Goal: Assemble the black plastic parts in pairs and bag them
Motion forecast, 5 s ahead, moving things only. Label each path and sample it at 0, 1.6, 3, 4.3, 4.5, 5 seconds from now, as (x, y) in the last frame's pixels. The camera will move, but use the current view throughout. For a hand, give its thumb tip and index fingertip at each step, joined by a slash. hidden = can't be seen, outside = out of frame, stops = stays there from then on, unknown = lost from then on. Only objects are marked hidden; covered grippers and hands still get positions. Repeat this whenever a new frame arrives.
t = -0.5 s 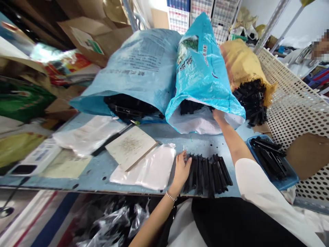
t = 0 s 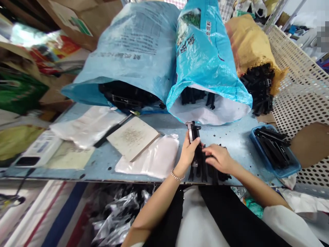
pair of black plastic parts: (193, 173) (193, 173) (193, 173) (194, 157) (193, 151) (172, 144)
pair of black plastic parts: (195, 142) (185, 158) (177, 163) hidden hidden hidden
clear plastic bag: hidden hidden hidden (164, 152) (164, 154) (159, 159)
left hand: (200, 137)/(196, 131) (179, 159)/(175, 150) (151, 162)/(158, 147) (168, 162)/(168, 163) (166, 160)/(163, 164) (166, 161)/(164, 164)
right hand: (204, 156)/(202, 149) (188, 180)/(188, 168) (185, 167)/(176, 174) (200, 162)/(201, 158) (194, 158)/(194, 156) (175, 148)/(178, 152)

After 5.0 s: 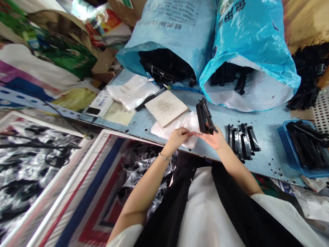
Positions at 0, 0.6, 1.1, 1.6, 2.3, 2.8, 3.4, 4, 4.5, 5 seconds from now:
pair of black plastic parts: (205, 117) (211, 134) (197, 132) (138, 159) hidden hidden hidden hidden hidden hidden
pair of black plastic parts: (233, 140) (233, 140) (233, 140) (234, 140) (219, 125) (206, 119) (201, 133) (162, 162) hidden hidden
pair of black plastic parts: (244, 143) (244, 143) (244, 143) (244, 143) (244, 143) (244, 143) (244, 143) (244, 143) (242, 144) (231, 138)
clear plastic bag: (188, 129) (191, 128) (195, 131) (135, 158) hidden hidden hidden hidden hidden hidden
clear plastic bag: hidden hidden hidden hidden (191, 128) (189, 128) (196, 129) (160, 157) hidden hidden
left hand: (193, 133)/(190, 136) (182, 132)/(189, 126) (198, 155)/(210, 143) (150, 159)/(153, 155) (192, 131)/(189, 134) (178, 131)/(185, 129) (193, 159)/(205, 145) (148, 174)/(152, 160) (162, 142)/(160, 141) (192, 131)/(188, 135)
right hand: (206, 122)/(207, 126) (210, 139)/(206, 140) (198, 141)/(198, 143) (234, 145)/(237, 140) (219, 132)/(219, 133) (205, 127)/(206, 128) (197, 147)/(198, 143) (178, 171)/(166, 170) (245, 150)/(249, 148) (233, 145)/(232, 144)

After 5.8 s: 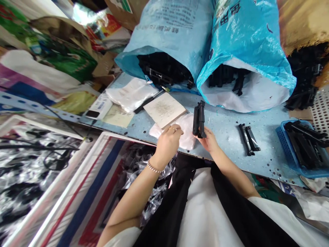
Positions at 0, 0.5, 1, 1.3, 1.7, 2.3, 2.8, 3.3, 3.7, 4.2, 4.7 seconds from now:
square beige tile: (164, 110) (164, 110) (164, 110) (164, 110) (164, 110) (164, 110) (164, 110) (164, 110) (164, 110) (165, 107) (163, 103)
pair of black plastic parts: (199, 119) (199, 143) (158, 162) (140, 156) hidden hidden hidden hidden hidden hidden hidden
pair of black plastic parts: (249, 139) (249, 139) (249, 139) (249, 139) (231, 133) (200, 115) (203, 147) (184, 135) (125, 159) hidden hidden
clear plastic bag: (187, 131) (190, 129) (158, 156) (139, 157) hidden hidden hidden hidden hidden hidden hidden
clear plastic bag: hidden hidden hidden hidden (190, 127) (187, 131) (190, 128) (186, 130) (123, 158) hidden hidden
left hand: (177, 134)/(184, 136) (190, 147)/(201, 135) (154, 171)/(164, 163) (138, 158)/(140, 154) (192, 132)/(192, 135) (186, 132)/(185, 133) (180, 134)/(188, 122) (191, 157)/(198, 149) (138, 167)/(141, 162) (167, 126)/(168, 117) (161, 120)/(164, 110)
right hand: (199, 127)/(200, 128) (200, 147)/(197, 150) (223, 147)/(219, 140) (253, 144)/(255, 141) (233, 140)/(231, 138) (199, 124)/(200, 126) (205, 153)/(203, 155) (194, 150)/(191, 146) (198, 141)/(195, 142) (192, 126)/(187, 122) (177, 135)/(174, 125)

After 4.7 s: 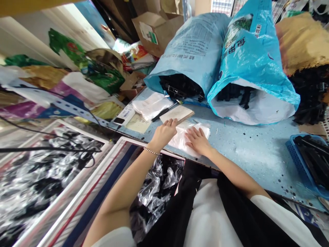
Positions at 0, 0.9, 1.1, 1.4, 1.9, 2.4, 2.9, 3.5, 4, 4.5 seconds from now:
square beige tile: (177, 115) (178, 121) stops
pair of black plastic parts: hidden (257, 95) (246, 117) (255, 128) (241, 127) (241, 143) (248, 140) stops
pair of black plastic parts: hidden hidden hidden hidden hidden hidden (247, 96) (243, 133) (233, 127) (232, 143)
left hand: (174, 129)/(177, 120) (225, 131)/(227, 125) (229, 122)/(232, 121) (237, 134)/(233, 129) (228, 126)/(226, 125) (233, 146)/(233, 136) (230, 132)/(227, 127) (236, 134)/(234, 130) (228, 127)/(225, 122) (227, 143)/(225, 134)
right hand: (186, 143)/(184, 134) (249, 103)/(243, 107) (243, 134)/(229, 139) (243, 135)/(242, 135) (225, 152)/(227, 155) (231, 96)/(233, 94) (245, 101)/(240, 108) (240, 127)/(237, 132) (226, 148)/(228, 154) (240, 92)/(240, 93)

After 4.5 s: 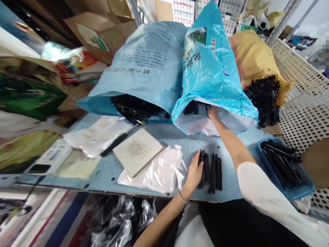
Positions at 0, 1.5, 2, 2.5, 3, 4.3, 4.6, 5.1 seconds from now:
pair of black plastic parts: (204, 168) (215, 181) stops
pair of black plastic parts: hidden (187, 159) (201, 170) (204, 182) stops
pair of black plastic parts: hidden hidden hidden (196, 153) (196, 173) stops
pair of black plastic parts: hidden hidden hidden hidden hidden (195, 111) (192, 156) (193, 179)
left hand: (202, 162)/(200, 151) (188, 152)/(188, 144) (196, 158)/(193, 148) (195, 153)/(197, 144) (193, 160)/(200, 160) (189, 160)/(188, 151) (195, 151)/(194, 148) (195, 170)/(201, 177)
right hand: (208, 103)/(209, 103) (195, 158)/(198, 164) (195, 109)/(196, 108) (209, 153)/(204, 164) (203, 159)/(204, 158) (195, 110)/(193, 110) (201, 168)/(199, 154) (200, 164)/(199, 156)

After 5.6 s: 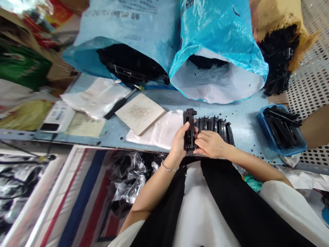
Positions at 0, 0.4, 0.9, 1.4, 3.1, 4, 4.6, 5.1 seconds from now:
pair of black plastic parts: (200, 125) (200, 125) (200, 125) (200, 125) (200, 125) (184, 127) (185, 110) (182, 110)
pair of black plastic parts: (190, 131) (181, 146) (190, 125) (188, 118) (187, 140) hidden hidden hidden
left hand: (189, 122)/(196, 123) (183, 133)/(195, 141) (184, 138)/(180, 137) (176, 135)/(173, 136) (169, 142)/(170, 123) unknown
right hand: (193, 151)/(197, 146) (194, 152)/(192, 149) (199, 140)/(196, 131) (195, 125)/(188, 128) (193, 139)/(185, 149) (195, 124)/(191, 122) (190, 122)/(192, 123) (187, 123)/(188, 123)

